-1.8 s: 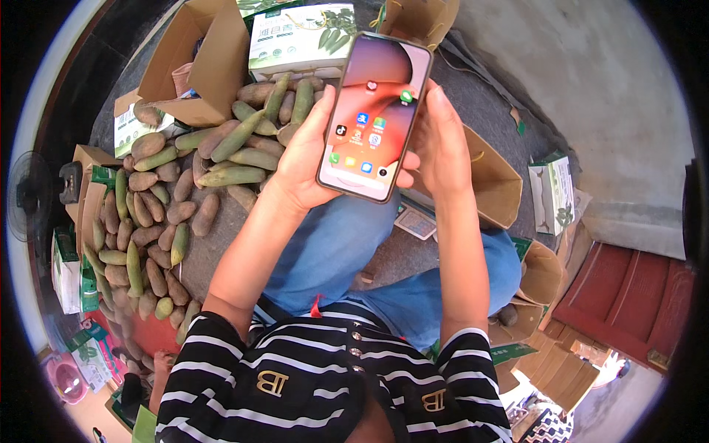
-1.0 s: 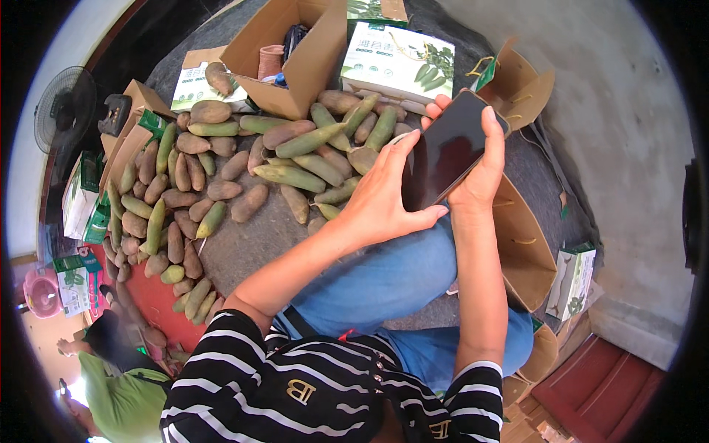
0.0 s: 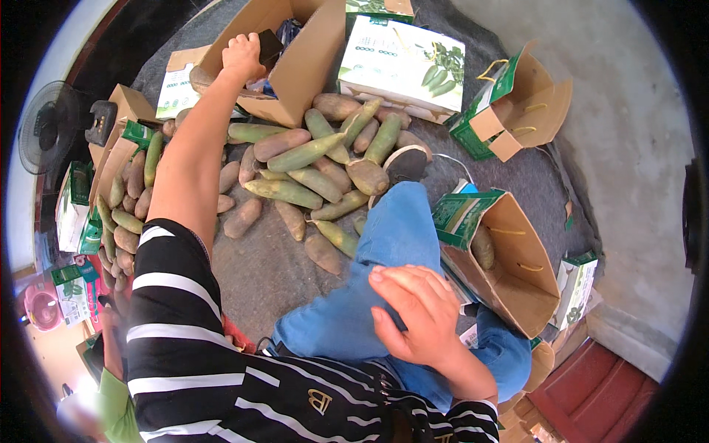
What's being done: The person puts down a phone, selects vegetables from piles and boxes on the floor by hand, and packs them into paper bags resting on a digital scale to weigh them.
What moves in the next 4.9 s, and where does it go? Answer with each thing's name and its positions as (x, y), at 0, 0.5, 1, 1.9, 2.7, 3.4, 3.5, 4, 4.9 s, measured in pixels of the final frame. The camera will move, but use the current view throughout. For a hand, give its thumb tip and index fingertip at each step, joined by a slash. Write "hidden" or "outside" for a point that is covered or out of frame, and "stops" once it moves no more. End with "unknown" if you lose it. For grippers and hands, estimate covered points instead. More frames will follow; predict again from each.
slender green radish: (306, 153) (306, 153) (306, 153) (312, 144) (402, 156) (487, 265) stops
thick brownish-green radish: (368, 176) (368, 176) (368, 176) (368, 176) (368, 176) (368, 174) (366, 172) (416, 189) (518, 231)
left hand: (259, 68)/(250, 42) (267, 72)/(249, 52) (260, 70)/(246, 54) (299, 165)/(294, 144) (402, 214)/(397, 177) (365, 195)/(372, 169) (365, 197)/(373, 169) (359, 192)/(374, 166) (532, 282)/(542, 235)
right hand: (378, 306)/(379, 279) (373, 312)/(370, 281) (374, 312)/(372, 281) (505, 314)/(520, 293) (493, 302)/(498, 298) (493, 306)/(498, 302) (493, 306)/(499, 302) (492, 310)/(499, 304) (498, 309)/(501, 308)

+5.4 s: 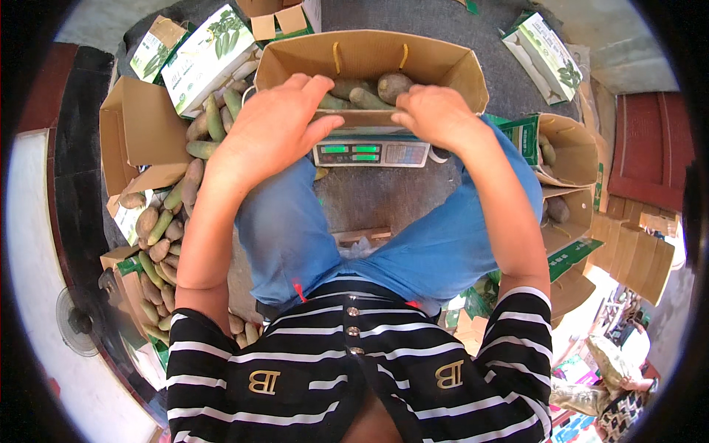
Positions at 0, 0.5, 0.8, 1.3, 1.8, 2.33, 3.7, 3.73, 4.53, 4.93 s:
long green radish with yellowish tip: (257, 198) (257, 198) (257, 198) (257, 198) (257, 198) (285, 195) (291, 61) (305, 67) (343, 84) (343, 84)
plump brown radish: (256, 221) (256, 221) (256, 221) (256, 221) (256, 221) (256, 221) (256, 221) (256, 221) (292, 239) (283, 222)
left hand: (333, 117)/(326, 84) (342, 116)/(334, 90) (340, 121)/(331, 98) (342, 124)/(334, 100) (224, 131)/(213, 123) (273, 212)/(266, 199) (211, 100)/(214, 87) (223, 92)/(226, 79) (283, 248)/(283, 219) (288, 237)/(271, 220)
right hand: (401, 112)/(411, 108) (415, 98)/(425, 93) (416, 101)/(425, 95) (409, 114)/(417, 100) (411, 124)/(413, 113) (409, 122)/(408, 106) (406, 123)/(409, 112) stops

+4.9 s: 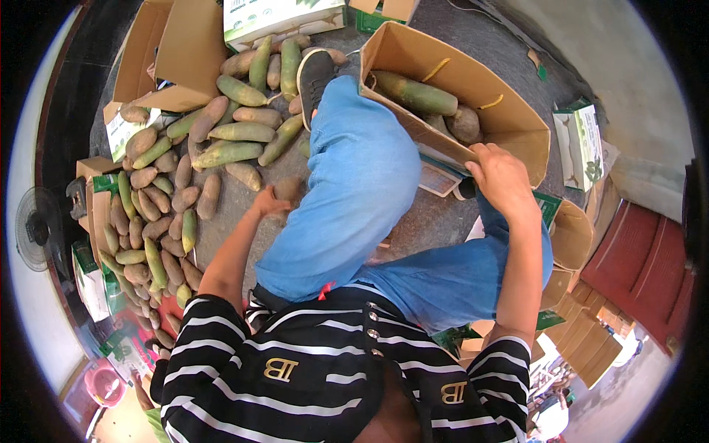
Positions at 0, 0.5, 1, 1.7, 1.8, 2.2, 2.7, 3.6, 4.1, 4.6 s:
brown and green paper bag with yellow handles: (454, 104) (456, 105) (454, 106) (459, 120) (459, 121) (465, 131) (466, 133) (471, 122) (471, 125) (483, 137)
plump brown radish: (286, 195) (328, 20) (412, 102) (412, 102) (412, 102) (412, 102) (412, 102) (412, 102) (412, 102) hidden
left hand: (288, 212)/(275, 188) (353, 58)/outside (303, 114)/(298, 105) (304, 167)/(301, 158) (299, 165)/(296, 156) (279, 145)/(272, 139) (252, 91)/(246, 91) (438, 143)/(443, 111) (453, 156)/(458, 124) (462, 115)/(459, 92)
right hand: (472, 165)/(478, 155) (471, 166)/(478, 157) (472, 167)/(480, 161) (466, 164)/(469, 160) (467, 166)/(469, 160) (458, 161)/(457, 157) (454, 162)/(451, 155) (467, 157)/(470, 149) (477, 155)/(482, 149) (517, 155)/(520, 146)

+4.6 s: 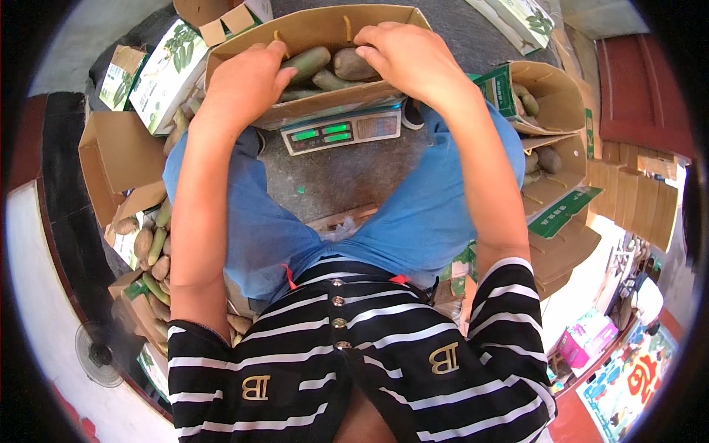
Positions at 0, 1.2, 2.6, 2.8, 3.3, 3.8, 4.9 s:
brown and green paper bag with yellow handles: (321, 66) (334, 70) (342, 78) (344, 78) (342, 77) (311, 74) (300, 77)
left hand: (287, 67)/(273, 53) (294, 56)/(283, 32) (304, 59)/(294, 34) (305, 61)/(294, 36) (304, 62)/(292, 37) (294, 59)/(275, 49) (258, 42)/(240, 37)
right hand: (364, 52)/(369, 43) outside/(350, 439) (294, 402)/(322, 416) (327, 406)/(349, 418) (348, 375)/(372, 401) (464, 98)/(424, 100) (463, 97)/(474, 97)

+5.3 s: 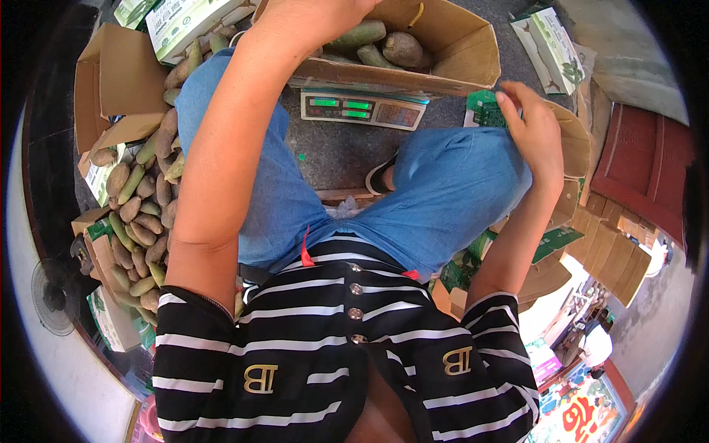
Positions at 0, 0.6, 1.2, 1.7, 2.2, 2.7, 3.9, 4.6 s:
brown and green paper bag with yellow handles: (385, 44) (392, 42) (376, 47) (379, 43) (375, 41) (378, 34) (399, 32) (409, 27)
left hand: outside outside outside (260, 168)/(258, 161) (285, 208)/(283, 203) (284, 212)/(283, 207) (279, 223)/(277, 216) (203, 172)/(195, 161)
right hand: (502, 96)/(509, 87) (480, 59)/(487, 69) (481, 55)/(489, 68) (483, 58)/(492, 67) (485, 60)/(491, 62) (485, 58)/(491, 65) (489, 57)/(496, 67) (495, 59)/(505, 70)

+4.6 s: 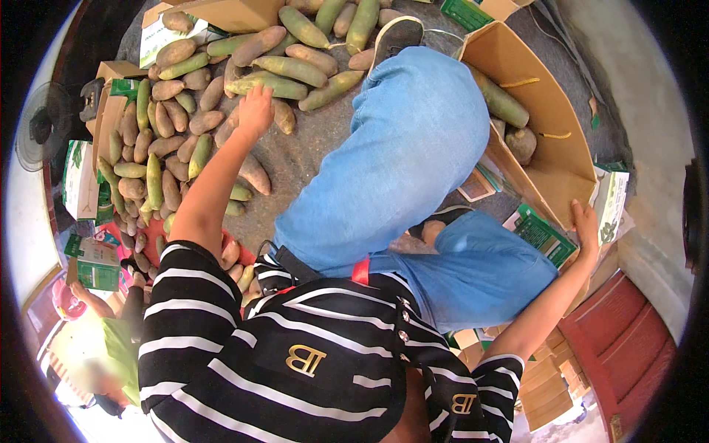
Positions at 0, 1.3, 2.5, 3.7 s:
brown and green paper bag with yellow handles: (532, 124) (530, 126) (531, 128) (506, 119)
tapered green radish: (269, 85) (234, 133) (341, 54) (341, 54)
left hand: (268, 106)/(268, 91) (237, 126)/(222, 132) (246, 155)/(229, 164) (313, 42)/(313, 44)

